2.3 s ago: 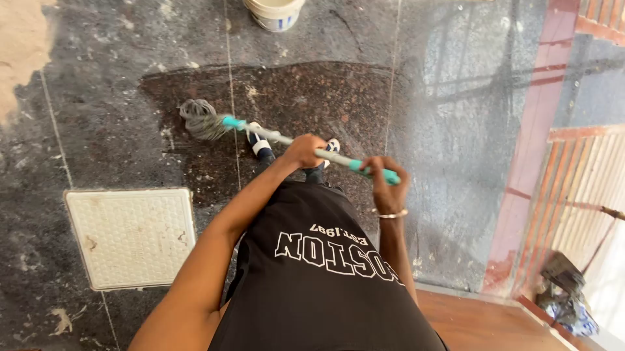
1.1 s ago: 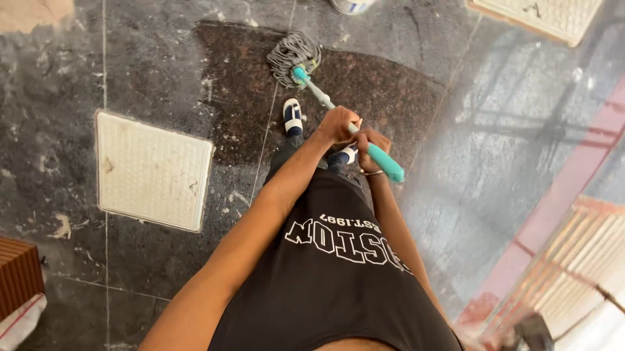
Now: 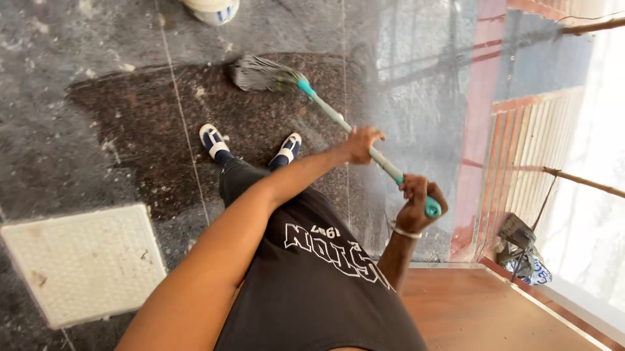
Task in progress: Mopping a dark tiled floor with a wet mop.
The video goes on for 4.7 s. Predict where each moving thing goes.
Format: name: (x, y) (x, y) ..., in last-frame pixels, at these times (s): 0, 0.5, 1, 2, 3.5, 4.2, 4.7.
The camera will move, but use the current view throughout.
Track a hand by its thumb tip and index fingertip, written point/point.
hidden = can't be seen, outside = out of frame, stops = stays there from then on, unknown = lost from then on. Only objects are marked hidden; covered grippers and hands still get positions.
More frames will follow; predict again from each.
grey string mop with teal and white handle: (337, 117) (314, 132) (159, 148) (350, 120) (250, 120) (283, 123) (257, 101)
left hand: (377, 155)/(382, 139) (344, 165)/(341, 167) (225, 151)/(221, 150) (378, 162)/(375, 141) (307, 152)/(298, 130) (272, 135)/(269, 133) (257, 123)/(234, 117)
right hand: (423, 177)/(412, 195) (374, 177)/(369, 184) (213, 171)/(215, 173) (381, 180)/(380, 184) (328, 182)/(325, 187) (254, 185)/(261, 174) (251, 177)/(253, 171)

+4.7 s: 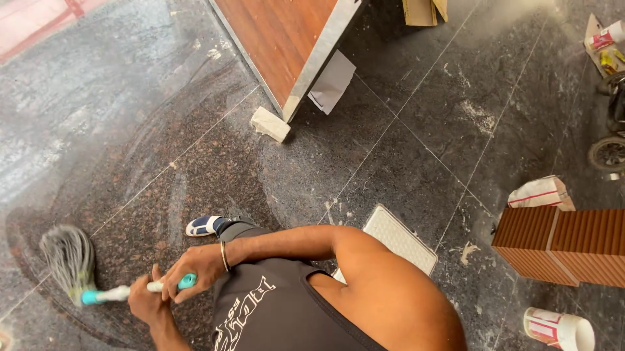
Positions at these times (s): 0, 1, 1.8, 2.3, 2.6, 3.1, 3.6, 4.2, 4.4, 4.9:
grey string mop with teal and white handle: (117, 293) (175, 219) (137, 135) (105, 319) (164, 348) (164, 243) (222, 117) (234, 199) (238, 246) (267, 300)
right hand: (182, 305)/(177, 303) (154, 216)/(169, 219) (184, 191)/(186, 187) (194, 296)/(192, 292) (197, 308)/(196, 303) (210, 198)/(221, 193) (252, 142)/(265, 134) (293, 222)/(299, 214) (315, 258)/(317, 248) (304, 250)/(299, 250)

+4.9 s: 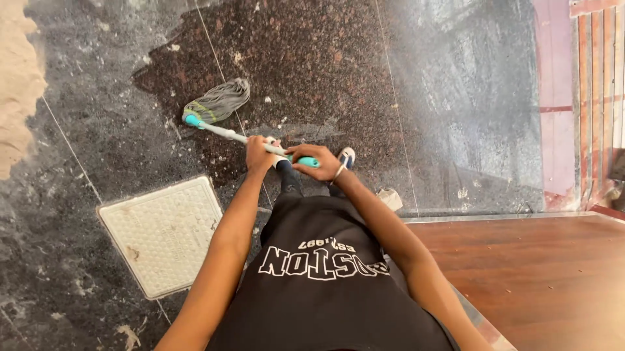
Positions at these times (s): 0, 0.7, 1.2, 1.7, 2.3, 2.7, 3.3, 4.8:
grey string mop with teal and white handle: (229, 134) (445, 165) (451, 196) (275, 193) (282, 210) (406, 221) (386, 232) (401, 238)
left hand: (281, 144)/(269, 147) (488, 204)/(483, 194) (462, 228)/(453, 213) (308, 197)/(300, 193) (336, 202)/(327, 202) (457, 240)/(446, 231) (407, 238)/(404, 238) (436, 267)/(434, 262)
right hand: (294, 167)/(294, 161) (597, 234)/(590, 232) (561, 262)/(545, 265) (355, 225)/(350, 229) (375, 234)/(369, 239) (527, 292)/(508, 302) (481, 311)/(477, 320) (474, 325)/(471, 317)

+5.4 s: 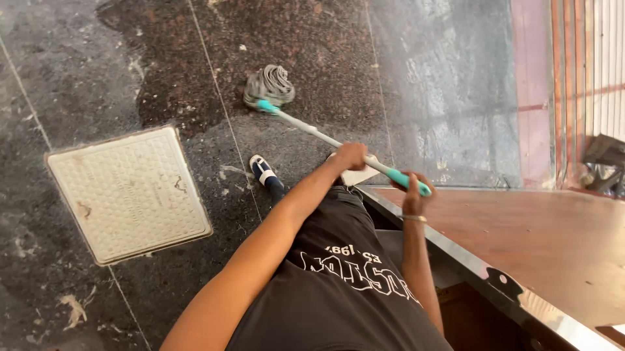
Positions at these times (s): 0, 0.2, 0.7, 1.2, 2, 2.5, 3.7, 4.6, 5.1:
grey string mop with teal and white handle: (309, 129) (235, 120) (225, 129) (411, 144) (369, 163) (238, 188) (413, 194) (286, 222) (198, 239)
left hand: (362, 166)/(359, 161) (294, 151)/(289, 147) (288, 147)/(276, 142) (433, 198)/(440, 181) (376, 204)/(379, 202) (290, 205)/(284, 202) (418, 216)/(408, 211) (323, 228)/(315, 236) (247, 238)/(240, 241)
right hand: (408, 176)/(399, 174) (314, 162)/(312, 154) (300, 158)/(299, 160) (480, 204)/(467, 209) (405, 236)/(411, 243) (312, 233)/(312, 230) (409, 250)/(417, 258) (312, 302)/(327, 302) (256, 308)/(258, 304)

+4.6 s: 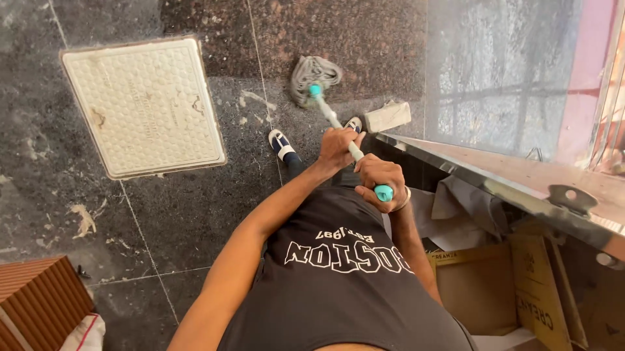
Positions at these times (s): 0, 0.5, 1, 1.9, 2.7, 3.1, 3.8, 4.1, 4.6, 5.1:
grey string mop with teal and white handle: (330, 115) (230, 128) (354, 136) (415, 161) (246, 201) (283, 222) (352, 282) (336, 219) (313, 141) (354, 217)
left hand: (363, 139)/(352, 148) (277, 145)/(269, 148) (387, 156)/(381, 157) (416, 185)/(404, 188) (281, 209)/(273, 212) (324, 232)/(313, 232) (354, 302)/(353, 295) (332, 246)/(336, 241) (317, 183)/(310, 175) (361, 230)/(359, 227)
right hand: (357, 191)/(374, 192) (287, 202)/(289, 199) (409, 208)/(416, 215) (413, 252)/(427, 256) (291, 278)/(302, 278) (333, 300)/(337, 303) outside (356, 321)/(353, 315) (300, 217)/(304, 207) (382, 320)/(383, 321)

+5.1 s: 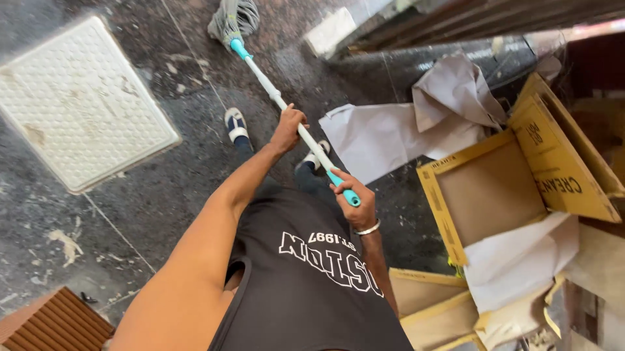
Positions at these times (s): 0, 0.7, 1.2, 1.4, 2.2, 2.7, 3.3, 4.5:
grey string mop with teal and white handle: (274, 94) (327, 138) (208, 108) (157, 128) (229, 221) (279, 78) (240, 119) (181, 136)
left hand: (307, 125)/(303, 122) (350, 167)/(340, 162) (259, 132)/(247, 126) (227, 145)/(213, 146) (267, 188)/(264, 195) (330, 76)/(320, 84) (303, 127)/(290, 136) (241, 120)/(224, 114)
right hand: (336, 193)/(336, 191) (369, 228)/(368, 227) (263, 202)/(258, 200) (225, 210)/(219, 207) (270, 184)/(268, 181) (363, 114)/(362, 111) (303, 180)/(300, 178) (234, 188)/(236, 185)

